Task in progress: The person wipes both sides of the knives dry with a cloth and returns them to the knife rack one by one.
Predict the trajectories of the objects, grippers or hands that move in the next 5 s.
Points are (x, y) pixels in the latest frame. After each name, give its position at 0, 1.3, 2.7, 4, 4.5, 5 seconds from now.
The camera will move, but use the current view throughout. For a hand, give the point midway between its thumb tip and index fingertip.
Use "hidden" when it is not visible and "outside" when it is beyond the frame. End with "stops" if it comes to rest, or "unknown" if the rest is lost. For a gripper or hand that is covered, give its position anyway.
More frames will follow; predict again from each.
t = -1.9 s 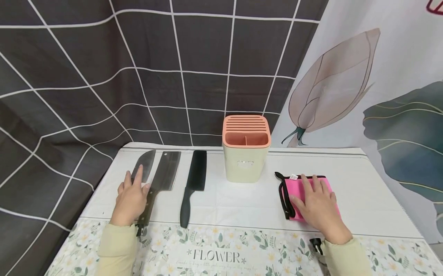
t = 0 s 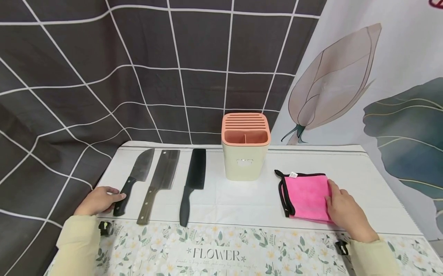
silver knife with black riveted handle: (137, 173) (137, 173) (135, 171) (149, 172) (161, 178) (171, 183)
pink cloth with black trim: (307, 197) (308, 198) (309, 194) (318, 187) stops
left hand: (120, 195) (120, 204) (124, 198) (127, 197) (138, 200) (144, 203)
right hand: (333, 190) (335, 190) (330, 188) (337, 180) stops

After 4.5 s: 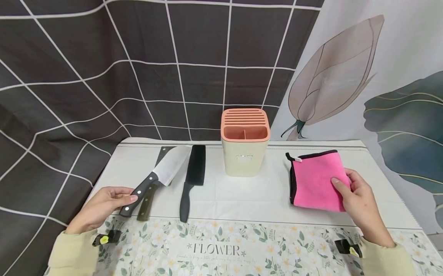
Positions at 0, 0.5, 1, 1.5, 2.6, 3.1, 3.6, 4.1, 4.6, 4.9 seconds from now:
silver knife with black riveted handle: (161, 174) (170, 180) (179, 185) (191, 192) (213, 201) (220, 200) (223, 200) (224, 199) (221, 197) (221, 196)
pink cloth with black trim: (318, 181) (316, 180) (314, 180) (307, 183) (287, 188) (274, 190) (260, 192) (250, 192) stops
left hand: (138, 196) (144, 199) (151, 202) (160, 206) (183, 211) (190, 210) (194, 208) (199, 205) stops
right hand: (337, 174) (335, 175) (333, 175) (326, 178) (302, 182) (287, 186) (268, 191) (253, 201) (240, 213) (237, 215)

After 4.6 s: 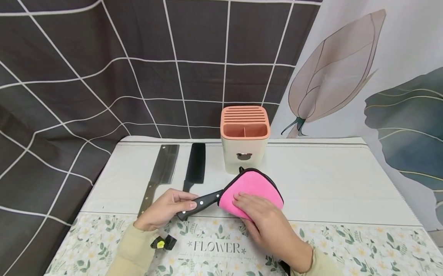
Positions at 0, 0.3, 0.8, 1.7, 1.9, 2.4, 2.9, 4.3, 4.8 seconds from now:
pink cloth with black trim: (251, 193) (250, 193) (250, 194) (267, 186) (273, 186) (271, 181) (271, 181) (247, 196) (253, 194)
right hand: (240, 211) (238, 213) (241, 211) (264, 199) (268, 195) (284, 185) (284, 183) (232, 216) (240, 211)

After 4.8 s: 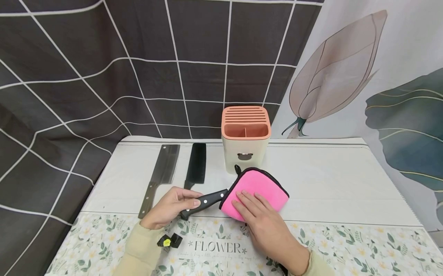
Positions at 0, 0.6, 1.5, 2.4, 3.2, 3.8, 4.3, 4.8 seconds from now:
silver knife with black riveted handle: (224, 195) (230, 196) (227, 193) (228, 188) (236, 190) (235, 192) stops
pink cloth with black trim: (254, 194) (266, 189) (289, 182) (264, 207) (236, 222) (237, 222) (240, 220) (248, 216)
left hand: (204, 202) (201, 202) (196, 200) (195, 194) (202, 195) (203, 197) stops
right hand: (241, 211) (259, 200) (301, 178) (282, 188) (249, 206) (250, 207) (254, 206) (260, 202)

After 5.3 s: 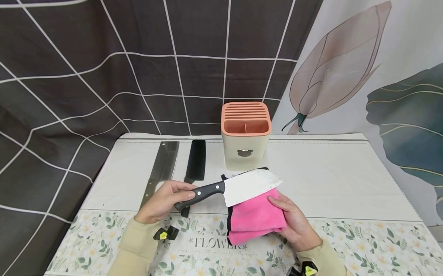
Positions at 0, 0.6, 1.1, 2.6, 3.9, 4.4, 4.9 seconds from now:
pink cloth with black trim: (255, 209) (265, 203) (277, 197) (232, 220) (237, 216) (244, 213) (250, 210)
right hand: (268, 195) (281, 192) (294, 190) (244, 206) (249, 204) (254, 199) (261, 196)

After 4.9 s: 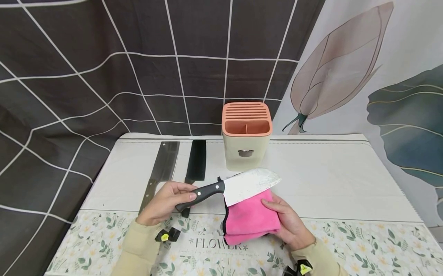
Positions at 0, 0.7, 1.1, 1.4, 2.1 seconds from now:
silver knife with black riveted handle: (230, 188) (228, 188) (225, 187) (223, 186) (212, 180)
pink cloth with black trim: (251, 211) (262, 204) (268, 200) (270, 199) (272, 198)
left hand: (200, 195) (195, 195) (193, 193) (190, 190) (176, 177)
right hand: (262, 196) (275, 194) (283, 193) (285, 192) (287, 193)

